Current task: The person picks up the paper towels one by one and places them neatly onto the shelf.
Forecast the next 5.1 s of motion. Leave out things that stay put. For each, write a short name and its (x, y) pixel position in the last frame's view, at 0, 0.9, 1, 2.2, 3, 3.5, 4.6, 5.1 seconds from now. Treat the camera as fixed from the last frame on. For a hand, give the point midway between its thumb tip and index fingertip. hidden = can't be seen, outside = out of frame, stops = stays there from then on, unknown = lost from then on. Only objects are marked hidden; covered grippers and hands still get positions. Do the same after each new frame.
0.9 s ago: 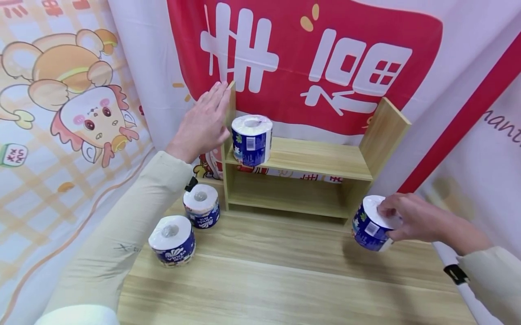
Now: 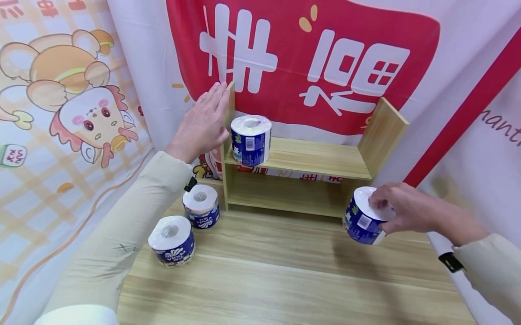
blue-wrapped paper roll: (366, 216) (366, 199) (365, 196) (358, 164) (354, 148) (355, 148) (352, 151) (352, 151)
right hand: (368, 219) (368, 203) (369, 199) (359, 165) (351, 147) stops

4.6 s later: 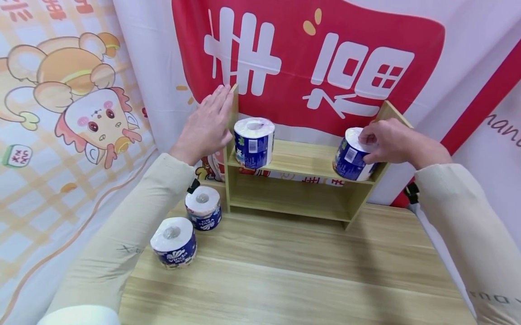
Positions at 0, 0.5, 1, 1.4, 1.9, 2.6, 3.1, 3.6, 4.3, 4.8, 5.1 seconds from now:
right hand: (355, 151) (355, 150) (354, 150) (355, 150) (355, 140) (363, 124) (375, 125) (384, 124) unknown

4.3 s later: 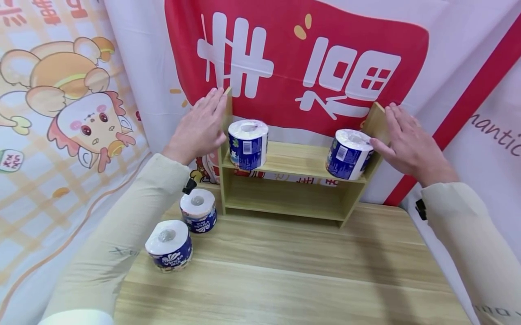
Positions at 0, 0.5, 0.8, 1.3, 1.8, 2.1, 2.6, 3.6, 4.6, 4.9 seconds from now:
left hand: (222, 114) (222, 114) (214, 124) (195, 169) (183, 207) (179, 225) (173, 243) (170, 249) stops

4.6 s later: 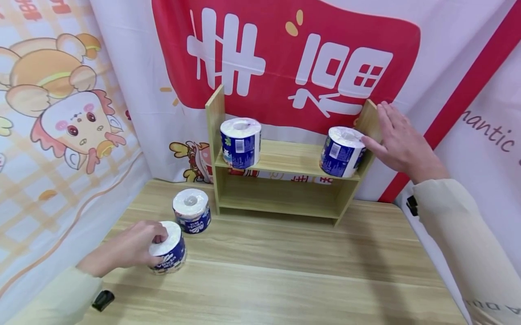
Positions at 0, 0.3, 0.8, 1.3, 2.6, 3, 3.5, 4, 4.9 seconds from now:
blue-wrapped paper roll: (164, 247) (163, 247) (165, 247) (168, 247) (190, 242) (200, 238) (209, 235) (218, 229) (230, 217)
left hand: (160, 253) (160, 252) (160, 253) (161, 251) (185, 246) (196, 243) (207, 239) (214, 233) (225, 219)

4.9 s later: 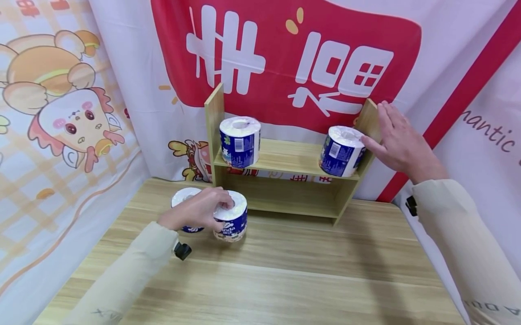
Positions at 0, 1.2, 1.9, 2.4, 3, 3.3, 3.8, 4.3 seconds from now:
blue-wrapped paper roll: (229, 217) (242, 202) (246, 195) (244, 192) stops
left hand: (225, 218) (240, 203) (244, 196) (244, 193) (245, 190) (244, 188) (239, 188) (228, 189)

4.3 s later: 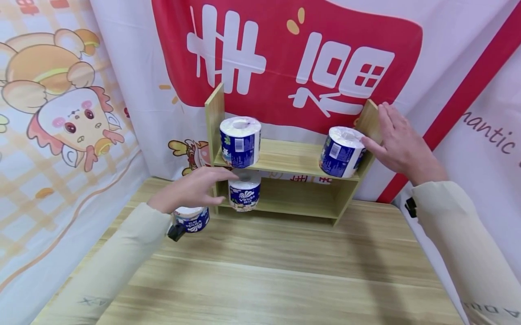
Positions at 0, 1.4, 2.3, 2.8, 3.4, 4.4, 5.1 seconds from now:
left hand: (228, 190) (184, 205) (185, 209) (188, 209) (188, 211) stops

